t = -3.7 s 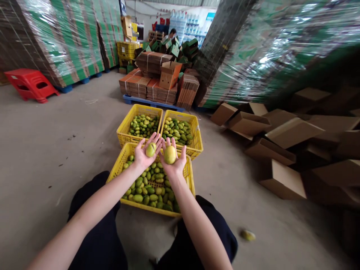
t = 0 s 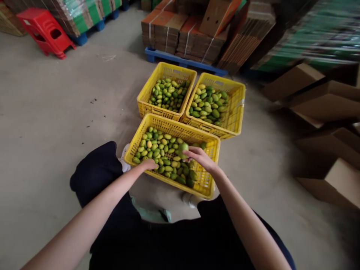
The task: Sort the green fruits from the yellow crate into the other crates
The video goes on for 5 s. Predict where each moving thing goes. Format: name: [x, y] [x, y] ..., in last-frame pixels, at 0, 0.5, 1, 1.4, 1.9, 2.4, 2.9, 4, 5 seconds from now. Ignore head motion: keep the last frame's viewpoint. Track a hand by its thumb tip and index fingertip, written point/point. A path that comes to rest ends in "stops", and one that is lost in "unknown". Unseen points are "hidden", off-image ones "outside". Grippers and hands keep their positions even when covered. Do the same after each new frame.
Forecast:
green oval mango: [183, 150] [206, 165] [208, 158] [214, 146] [211, 148] [218, 145] [209, 140] [212, 144] [201, 148]
light green oval mango: hidden hidden hidden [187, 129] [189, 140] [199, 139] [193, 133] [182, 133] [178, 135]
left hand: [158, 166]/[154, 167] [175, 158]/[175, 154] unknown
right hand: [181, 152]/[184, 156] [206, 154]/[202, 160] [212, 148]/[205, 154] [213, 144]/[212, 142] [205, 152]/[212, 138] [207, 151]/[218, 135] [218, 139]/[211, 131] [213, 135]/[210, 140] [208, 129]/[198, 137]

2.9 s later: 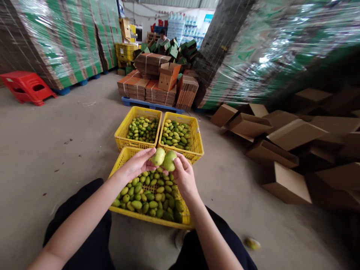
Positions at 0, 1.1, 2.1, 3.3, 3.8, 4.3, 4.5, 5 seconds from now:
green oval mango: [169, 160] [173, 164] [169, 170] [166, 161] [169, 156] [168, 156] [170, 161] [169, 162]
light green oval mango: [158, 157] [150, 158] [149, 161] [152, 155] [155, 154] [158, 150] [162, 155] [153, 153]
left hand: [156, 149]/[161, 153] [153, 145]/[157, 153] [150, 151]/[153, 155] [151, 149]/[158, 156] [160, 162]/[156, 150] [158, 159]/[156, 144] [160, 161]/[161, 149] [153, 151]/[153, 149]
right hand: [173, 158]/[170, 153] [171, 156]/[172, 161] [169, 152]/[165, 160] [167, 158]/[165, 156] [167, 161]/[170, 150] [162, 164]/[167, 148] [159, 165]/[166, 152] [159, 162]/[170, 158]

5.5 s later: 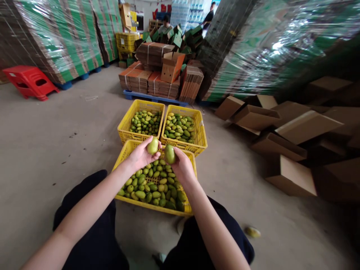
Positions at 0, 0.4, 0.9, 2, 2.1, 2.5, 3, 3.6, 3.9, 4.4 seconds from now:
green oval mango: [170, 154] [172, 155] [171, 157] [172, 155] [173, 154] [173, 153] [175, 142] [170, 144] [169, 140] [170, 144]
light green oval mango: [152, 146] [156, 149] [150, 153] [154, 149] [154, 149] [155, 150] [158, 141] [158, 142] [159, 138] [160, 141]
left hand: [155, 137]/[160, 143] [154, 142]/[160, 143] [147, 145]/[151, 140] [152, 145]/[156, 143] [152, 146]/[157, 142] [154, 146]/[158, 143] [160, 144]/[159, 132] [154, 150]/[155, 131] [154, 141]/[157, 133] [157, 142]/[160, 135]
right hand: [173, 146]/[170, 147] [172, 145]/[172, 148] [175, 147]/[175, 146] [176, 150]/[173, 146] [177, 150]/[174, 146] [175, 149]/[172, 147] [173, 144]/[178, 137] [166, 152]/[176, 139] [172, 145]/[174, 138] [164, 146]/[166, 142]

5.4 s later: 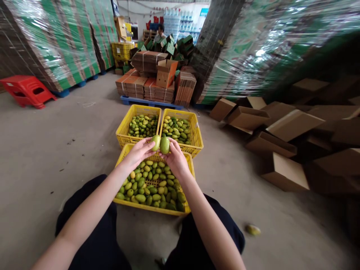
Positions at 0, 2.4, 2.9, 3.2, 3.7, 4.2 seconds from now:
green oval mango: [165, 145] [164, 206] hidden hidden hidden hidden
left hand: [155, 142]/[156, 140] [143, 188]/[142, 185] [135, 186]/[136, 188] [138, 193]/[137, 192] [131, 194]/[129, 192] [129, 192]/[131, 191]
right hand: [170, 142]/[167, 139] [156, 196]/[160, 196] [184, 149]/[183, 151] [164, 182]/[165, 181] [153, 198]/[152, 191] [156, 178]/[156, 179]

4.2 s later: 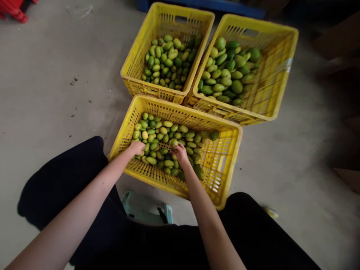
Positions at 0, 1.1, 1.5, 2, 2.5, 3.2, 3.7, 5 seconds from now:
round dark green mango: [174, 144] [218, 164] [207, 172] [215, 169] [216, 185] [198, 170] [217, 170] [226, 165]
round yellow-green mango: hidden [192, 143] [176, 155] [174, 158] [178, 165] [170, 161] [178, 157] [184, 159]
left hand: [141, 153]/[143, 151] [179, 154]/[186, 132] [172, 167]/[184, 147] [181, 176]/[178, 145] [192, 193]/[182, 149] [175, 131]/[167, 172] [187, 182]/[175, 135] [183, 187]/[188, 138]
right hand: [173, 146]/[173, 145] [227, 173]/[217, 154] [193, 185]/[208, 158] [199, 187]/[216, 149] [212, 193]/[215, 169] [203, 144]/[197, 188] [196, 183]/[234, 162] [205, 178]/[242, 158]

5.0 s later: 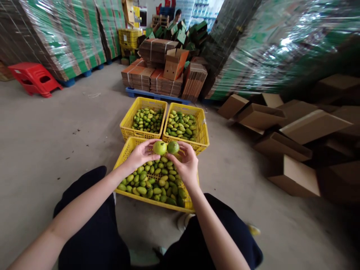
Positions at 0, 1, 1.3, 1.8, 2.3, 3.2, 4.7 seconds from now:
round dark green mango: [173, 148] [169, 157] [167, 156] [174, 155] [169, 152] [168, 153] [170, 143]
round yellow-green mango: [160, 148] [149, 151] [151, 153] [147, 150] [153, 147] [154, 149] [153, 138]
left hand: [161, 157]/[160, 141] [153, 140]/[154, 150] [151, 141]/[157, 146] [149, 140]/[152, 141] [151, 137]/[158, 132] [153, 141]/[158, 134] [148, 126]/[157, 125]
right hand: [168, 154]/[176, 144] [169, 147]/[167, 153] [171, 147]/[167, 150] [177, 144]/[172, 146] [174, 145]/[174, 142] [171, 146]/[172, 142] [168, 145]/[174, 134]

